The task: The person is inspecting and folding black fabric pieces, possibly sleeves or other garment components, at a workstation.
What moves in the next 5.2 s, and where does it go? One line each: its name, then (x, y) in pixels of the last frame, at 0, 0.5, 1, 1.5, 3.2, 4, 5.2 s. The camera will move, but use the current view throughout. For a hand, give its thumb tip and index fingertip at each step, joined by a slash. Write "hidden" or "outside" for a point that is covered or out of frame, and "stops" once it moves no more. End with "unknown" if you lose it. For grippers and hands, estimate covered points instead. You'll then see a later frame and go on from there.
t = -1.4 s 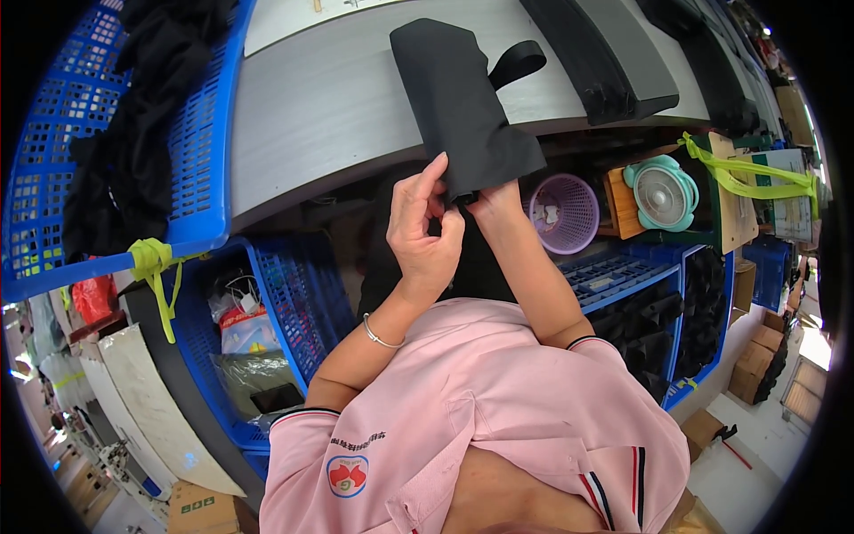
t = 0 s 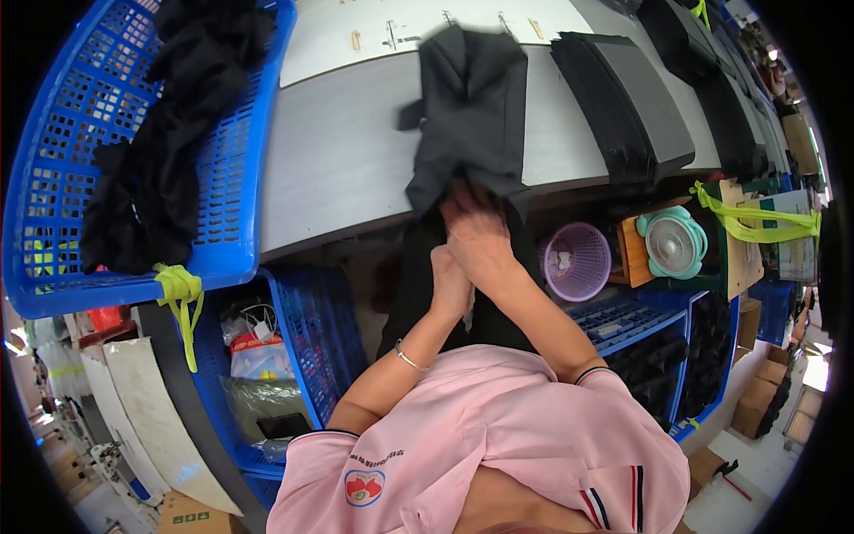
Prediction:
black fabric pouch with strap loop: (470, 123) (457, 140) (440, 177) (444, 182) (428, 263) (434, 242) (417, 190)
left hand: (467, 231)/(476, 250) (426, 220)/(397, 201) (413, 210)/(418, 195) (387, 212)/(363, 201) (388, 278)/(394, 264) (389, 261)/(393, 247) (371, 258)/(377, 263)
right hand: (451, 218)/(445, 194) (431, 219)/(439, 211) (437, 260)/(442, 250) (440, 269)/(440, 251) (477, 268)/(475, 257) (485, 157)/(498, 157) (475, 123)/(487, 125)

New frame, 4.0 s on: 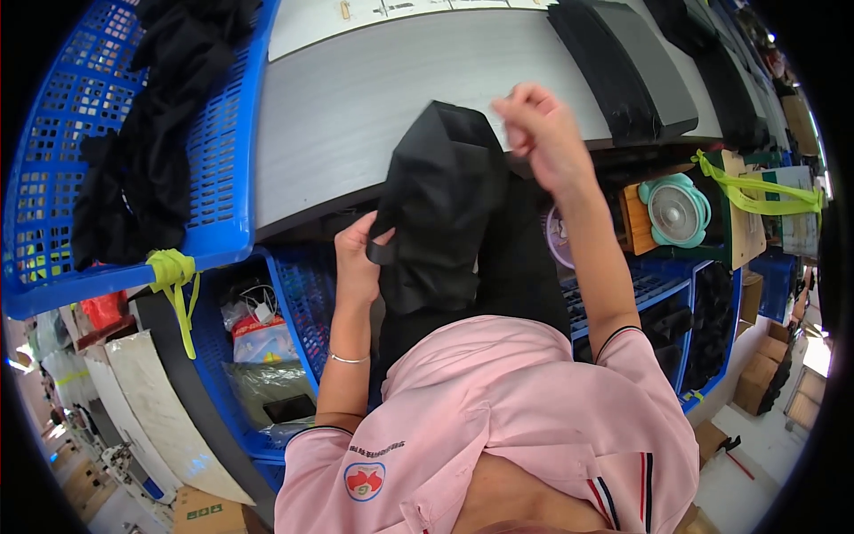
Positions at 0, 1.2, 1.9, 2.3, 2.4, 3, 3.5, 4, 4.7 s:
black fabric pouch with strap loop: (435, 207) (415, 155) (413, 152) (423, 167) (425, 167) (474, 225) (490, 165) (460, 231) (465, 243)
left hand: (390, 229)/(393, 214) (371, 228)/(377, 232) (370, 211)/(369, 226) (388, 246)/(382, 263) (391, 246)/(389, 256) (407, 260)/(407, 247) (395, 222)/(419, 193) (436, 234)/(434, 215) (452, 251)/(449, 228)
right hand: (487, 115)/(500, 116) (473, 87)/(485, 88) (473, 87)/(480, 86) (476, 88)/(486, 89) (475, 90)/(485, 92) (541, 207)/(533, 190) (531, 237)/(527, 222) (539, 218)/(513, 210) (497, 240)/(511, 245)

